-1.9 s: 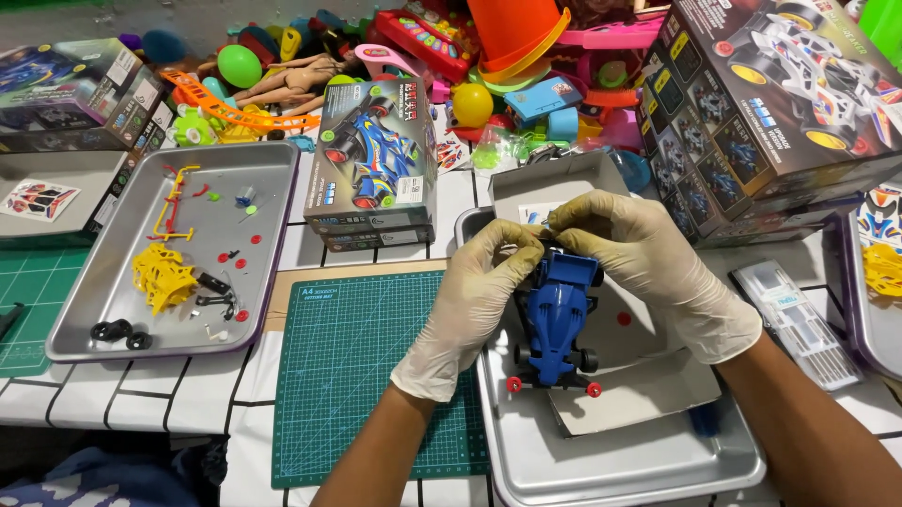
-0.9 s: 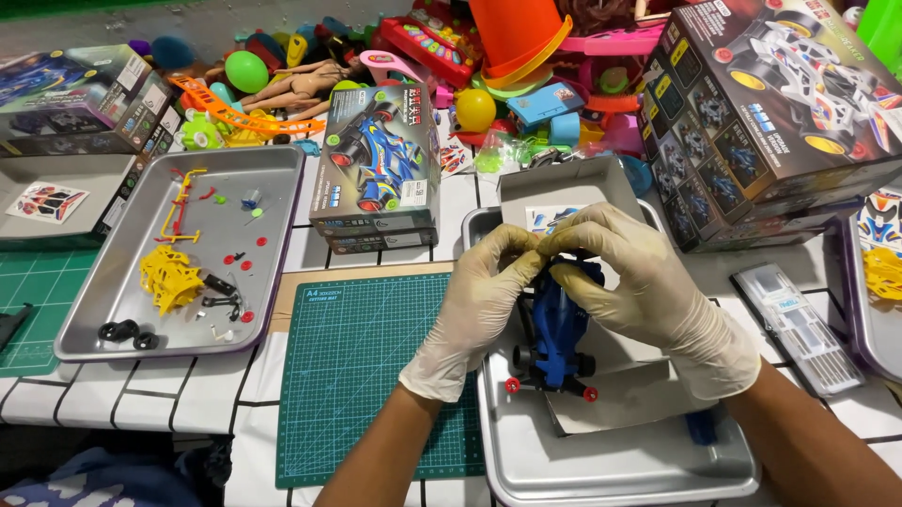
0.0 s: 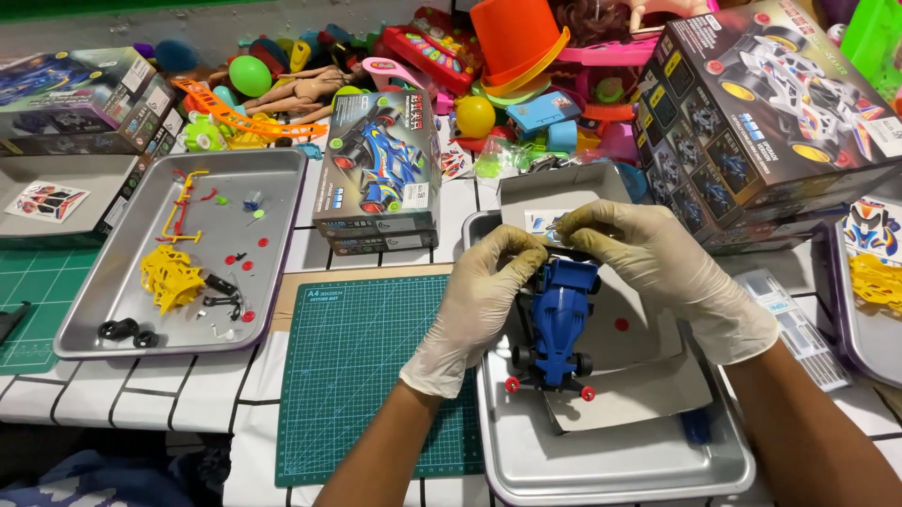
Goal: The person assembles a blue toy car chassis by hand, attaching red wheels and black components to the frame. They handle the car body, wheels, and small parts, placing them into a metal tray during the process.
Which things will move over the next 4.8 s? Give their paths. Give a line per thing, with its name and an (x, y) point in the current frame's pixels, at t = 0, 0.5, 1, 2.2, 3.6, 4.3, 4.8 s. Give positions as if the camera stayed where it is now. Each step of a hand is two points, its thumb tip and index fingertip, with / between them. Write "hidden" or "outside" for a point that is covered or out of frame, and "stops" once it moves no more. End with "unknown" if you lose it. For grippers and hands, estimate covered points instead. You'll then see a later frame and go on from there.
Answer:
left hand: (548, 248)/(547, 252) (543, 248)/(543, 246) (544, 249)/(542, 250) (524, 227)/(542, 229) (540, 258)/(540, 232) (542, 259)/(550, 234) (550, 262)/(555, 237)
right hand: (568, 234)/(561, 229) (555, 250)/(549, 239) (541, 251)/(544, 242) (557, 231)/(561, 234) (556, 237)/(555, 228) (562, 227)/(564, 212) (572, 222)/(580, 215)

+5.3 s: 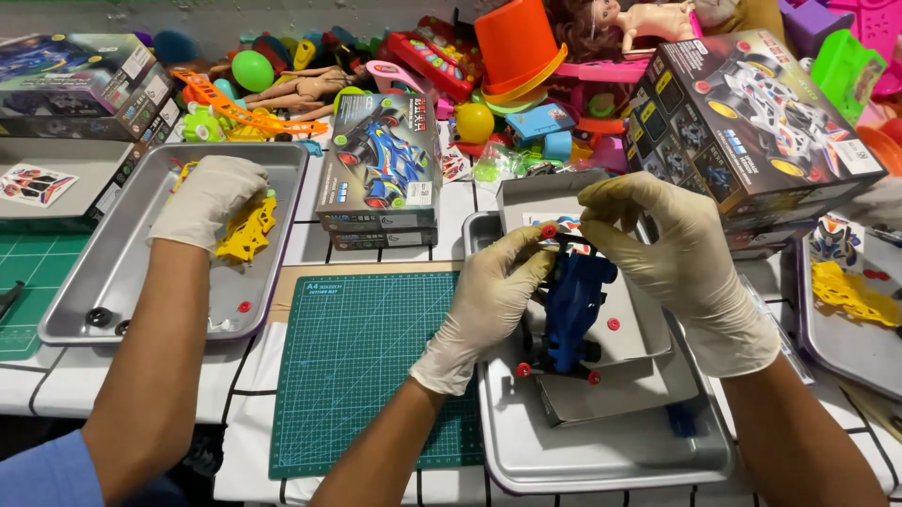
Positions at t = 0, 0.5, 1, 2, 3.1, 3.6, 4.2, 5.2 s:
blue toy car chassis: (571, 303) (557, 263) (558, 270) (552, 274) (550, 275) (553, 277) stops
left hand: (554, 253)/(552, 224) (541, 239)/(527, 204) (552, 247)/(542, 211) (548, 256)/(545, 217) (547, 255)/(544, 217) (551, 259)/(548, 219) (557, 264)/(553, 219) (555, 259)/(546, 217)
right hand: (579, 221)/(587, 204) (559, 224)/(561, 223) (559, 225)/(562, 220) (557, 222)/(566, 220) (557, 226)/(564, 219) (563, 225)/(568, 220) (574, 217)/(575, 220) (568, 219)/(572, 225)

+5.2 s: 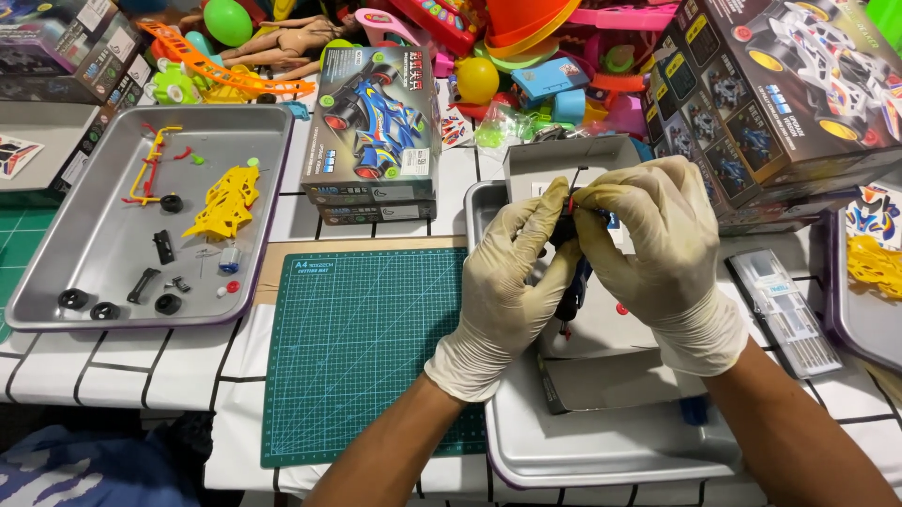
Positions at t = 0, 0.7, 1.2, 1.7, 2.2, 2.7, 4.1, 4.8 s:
left hand: (569, 237)/(561, 190) (569, 234)/(561, 190) (571, 237)/(562, 192) (577, 240)/(568, 194) (571, 234)/(560, 191) (576, 239)/(568, 193) (569, 234)/(564, 192) (579, 240)/(579, 194)

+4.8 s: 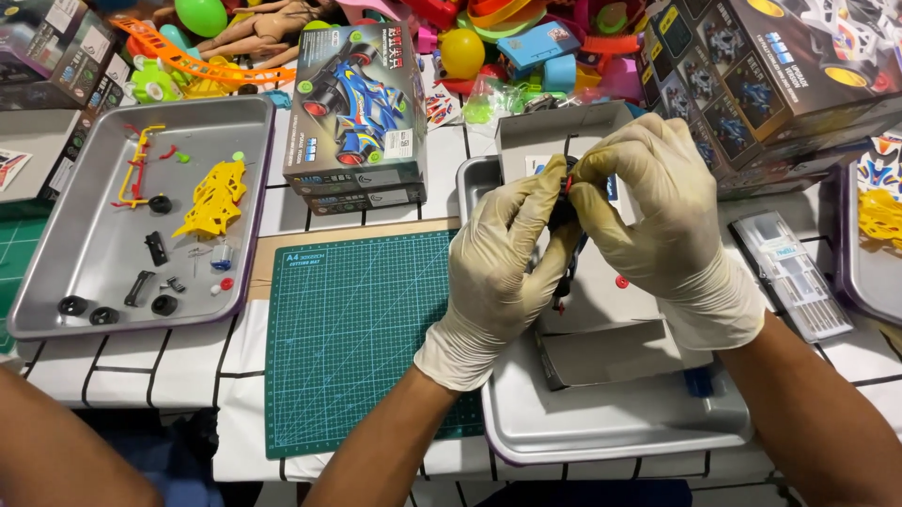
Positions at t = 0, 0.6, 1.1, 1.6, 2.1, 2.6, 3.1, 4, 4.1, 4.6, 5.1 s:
blue toy car chassis: (568, 237) (550, 216) (528, 193) (540, 176) (541, 174) (529, 179) (488, 173) (552, 238) (552, 240) (567, 257) (562, 258)
small red roller wheel: (622, 282) (622, 282) (622, 282) (622, 282) (622, 282) (622, 282) (622, 282) (638, 190) (640, 176) stops
left hand: (565, 216)/(559, 168) (515, 194)/(499, 146) (477, 175)/(468, 146) (513, 201)/(488, 139) (554, 218)/(542, 169) (542, 205)/(521, 153) (506, 187)/(463, 143) (565, 232)/(551, 198) (566, 235)/(553, 196) (579, 259)/(570, 216) (569, 262)/(562, 215)
right hand: (584, 172)/(592, 173) (575, 158)/(583, 127) (552, 187)/(571, 101) (561, 191)/(572, 86) (563, 202)/(589, 99) (557, 191)/(567, 103) (598, 226)/(577, 195) (634, 184)/(638, 160) (635, 190)/(644, 166) stops

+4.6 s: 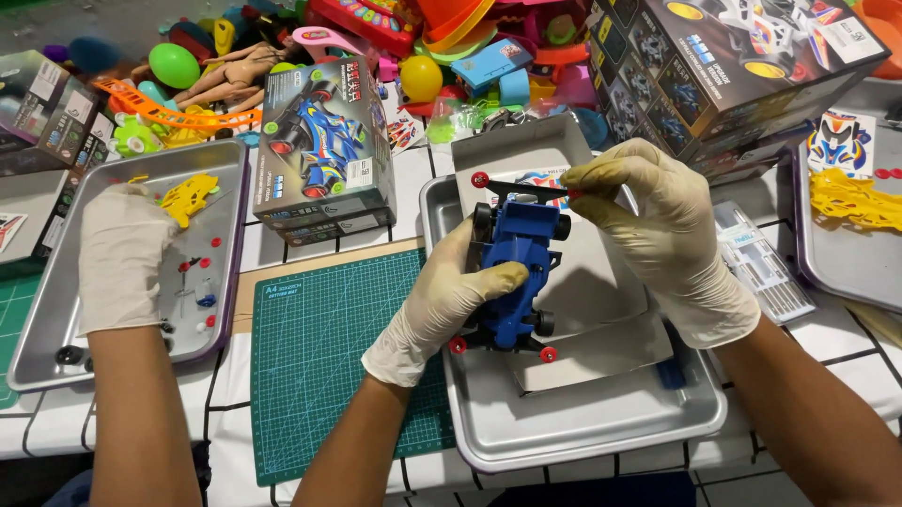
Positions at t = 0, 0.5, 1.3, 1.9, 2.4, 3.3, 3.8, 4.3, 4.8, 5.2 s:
blue toy car chassis: (516, 268) (512, 269) (478, 233) (439, 221) (436, 214) (365, 193) (306, 194) (373, 202) (423, 216) (437, 220)
small red roller wheel: (574, 193) (570, 191) (503, 140) (442, 132) (446, 134) (361, 107) (266, 102) (376, 106) (432, 124) (450, 126)
open gray cardboard box: (561, 255) (561, 255) (561, 255) (561, 255) (561, 255) (563, 230) (563, 251) (521, 265) stops
left hand: (522, 269)/(519, 227) (514, 272)/(512, 227) (484, 235)/(468, 197) (451, 236)/(412, 198) (446, 219)/(425, 189) (359, 191)/(354, 174) (288, 199)/(288, 184) (383, 193)/(343, 172) (440, 221)/(403, 187) (457, 223)/(422, 189)
right hand: (563, 199)/(577, 176) (567, 197)/(574, 176) (597, 267)/(582, 256) (591, 222)/(581, 208) (599, 249)/(587, 233) (621, 197)/(626, 194) (613, 257)/(616, 245) (664, 165)/(652, 151) (590, 175)/(588, 184) (596, 177)/(595, 185)

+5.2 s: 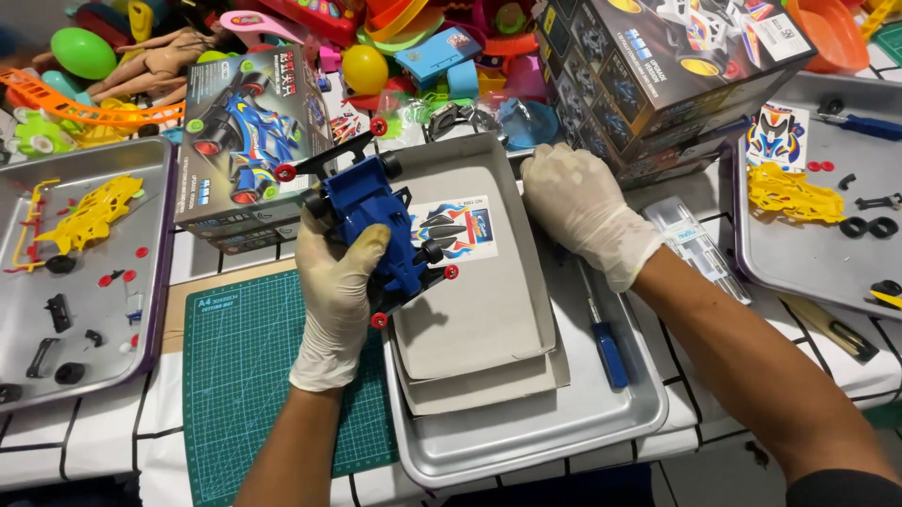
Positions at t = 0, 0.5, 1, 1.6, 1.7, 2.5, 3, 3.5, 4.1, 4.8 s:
blue toy car chassis: (372, 225) (419, 243) (458, 274) (473, 276) (473, 276) (458, 259) (433, 251) (438, 260) stops
small red roller wheel: (378, 127) (429, 138) (484, 169) (485, 179) (472, 180) (452, 182) (414, 186) (423, 195) (428, 197) (423, 206)
left hand: (393, 229)/(356, 192) (441, 247)/(404, 182) (473, 280)/(458, 212) (486, 289)/(476, 192) (486, 292)/(476, 197) (500, 279)/(429, 172) (475, 268)/(378, 178) (474, 278)/(390, 200) (475, 273)/(395, 202) (478, 278)/(399, 200)
right hand: (544, 172)/(544, 181) (520, 190)/(516, 182) (527, 187)/(525, 177) (523, 197)/(522, 190) (523, 197)/(523, 182) (538, 177)/(557, 150) (426, 194)/(431, 162) (430, 204)/(446, 171) (429, 201)/(447, 182) (417, 188)/(418, 195)

